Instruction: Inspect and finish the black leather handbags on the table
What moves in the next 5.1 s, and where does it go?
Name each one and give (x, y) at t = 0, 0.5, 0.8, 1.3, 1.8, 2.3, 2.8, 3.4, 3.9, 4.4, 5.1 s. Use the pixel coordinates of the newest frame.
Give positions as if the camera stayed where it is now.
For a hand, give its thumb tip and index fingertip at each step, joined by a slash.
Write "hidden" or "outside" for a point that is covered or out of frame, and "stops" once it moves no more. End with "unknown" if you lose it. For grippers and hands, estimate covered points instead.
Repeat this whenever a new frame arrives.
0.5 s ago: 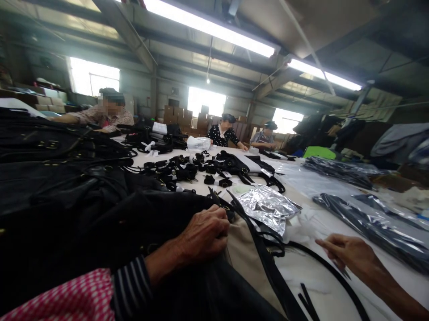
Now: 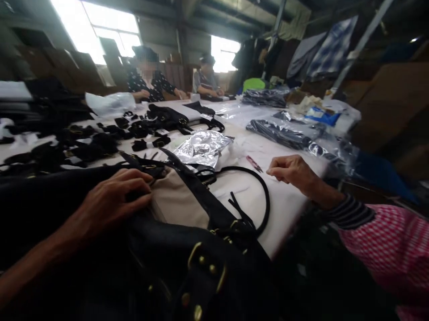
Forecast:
black leather handbag with beige lining: (164, 245) (164, 241) (169, 247) (169, 276) (153, 271) (155, 266) (155, 263) (153, 261) (140, 248) (134, 241) (106, 229)
left hand: (154, 195)/(151, 197) (155, 194)/(149, 198) (149, 196)/(150, 200) (141, 195)/(139, 201) (138, 193)/(138, 202) (141, 198)/(141, 202) (141, 198)/(143, 199) (144, 193)/(148, 195) (162, 184)/(161, 189) (155, 178)/(162, 183) (175, 196)/(178, 196)
right hand: (266, 172)/(274, 178) (250, 161)/(258, 167) (247, 165)/(255, 170) (158, 215)/(178, 214) (159, 212)/(170, 215) (152, 206)/(157, 208) (148, 202)/(150, 205) (148, 198)/(156, 196) (147, 178)/(169, 176) (140, 178)/(156, 177) (143, 145)/(147, 145)

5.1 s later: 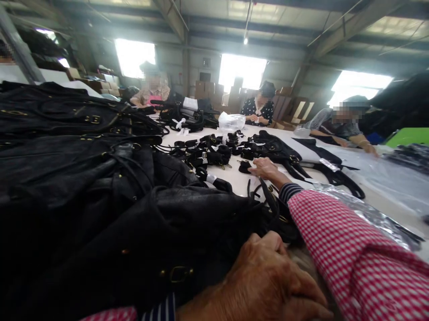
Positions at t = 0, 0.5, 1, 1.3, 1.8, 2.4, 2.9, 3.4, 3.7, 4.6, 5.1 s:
black leather handbag with beige lining: (214, 263) outside outside outside outside outside outside outside outside outside outside
bundled black strap with white band: (253, 169) (313, 163) outside outside outside outside outside outside outside outside outside
left hand: outside/(327, 315) (326, 296)/(319, 307) (356, 319)/(315, 320) (343, 312)/(306, 313) outside/(307, 315) (337, 314)/(303, 311) (348, 309)/(308, 312) (339, 299)/(314, 249) (339, 303)/(319, 248) (341, 292)/(323, 289) (334, 277)/(317, 277)
right hand: (252, 169)/(254, 170) (327, 169)/(320, 160) outside outside (342, 279)/(335, 268) (348, 302)/(328, 262) (351, 280)/(346, 276) (361, 277)/(347, 261) (327, 282)/(317, 275) (353, 295)/(337, 271) (333, 271)/(327, 271)

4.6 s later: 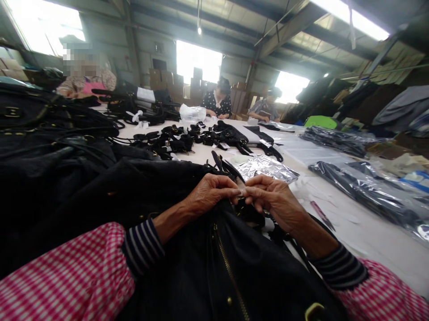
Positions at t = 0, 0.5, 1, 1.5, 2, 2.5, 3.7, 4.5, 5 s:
black leather handbag with beige lining: (225, 267) (222, 251) (220, 243) (222, 242) (232, 266) (247, 289) (251, 299) (238, 294) (242, 270)
bundled black strap with white band: (265, 225) (261, 222) (256, 216) (252, 215) (267, 223) (270, 223) hidden hidden hidden
left hand: (243, 192)/(240, 197) (241, 187)/(238, 193) (241, 188)/(237, 194) (241, 188)/(233, 196) (241, 192)/(242, 181) (229, 213)/(247, 215) (249, 196)/(264, 199) (243, 197)/(255, 204) (253, 183)/(254, 178)
right hand: (246, 189)/(246, 187) (242, 185)/(242, 190) (240, 187)/(242, 192) (235, 187)/(239, 193) (270, 220)/(264, 208) (275, 226)/(280, 225) (260, 248)/(268, 240) (245, 263)/(243, 251) (280, 296)/(260, 274)

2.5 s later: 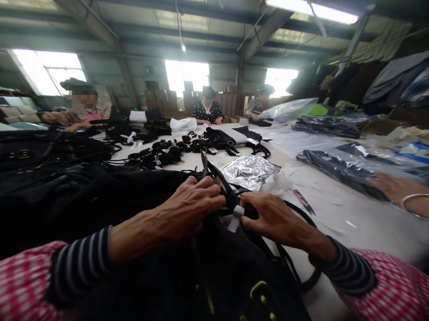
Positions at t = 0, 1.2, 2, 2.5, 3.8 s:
black leather handbag with beige lining: (208, 272) (202, 276) (196, 275) (200, 255) (204, 227)
left hand: (197, 211)/(212, 210) (204, 193)/(216, 193) (194, 194)/(204, 198) (212, 181)/(215, 177) (204, 155)/(204, 160)
right hand: (243, 217)/(246, 215) (214, 235)/(226, 228) (215, 253)/(215, 243) (234, 273)/(223, 259) (218, 171)/(218, 173)

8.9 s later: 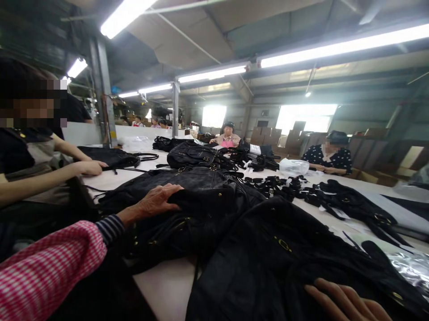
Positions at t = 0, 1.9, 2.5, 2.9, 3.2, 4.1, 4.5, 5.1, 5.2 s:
black leather handbag with gold buckles: (184, 210) outside outside outside outside outside outside hidden outside

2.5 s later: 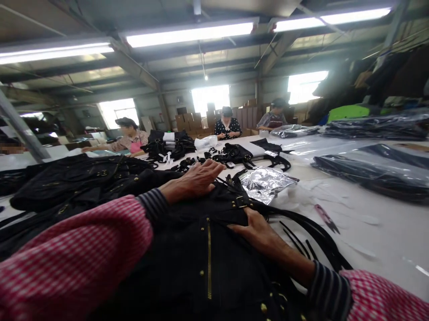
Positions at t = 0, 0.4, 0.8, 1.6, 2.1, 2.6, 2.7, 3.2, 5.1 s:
black leather handbag with gold buckles: (191, 259) (189, 254) (190, 255) (184, 275) (185, 283) (188, 255) (191, 251) (205, 239) (202, 262)
right hand: (228, 225)/(225, 213) (230, 225)/(229, 218) (229, 223)/(228, 216) (289, 241)/(288, 241) (249, 247)/(249, 243) (224, 276)/(226, 268) (223, 279)/(224, 267) (240, 177)/(234, 172) (284, 311)/(288, 316)

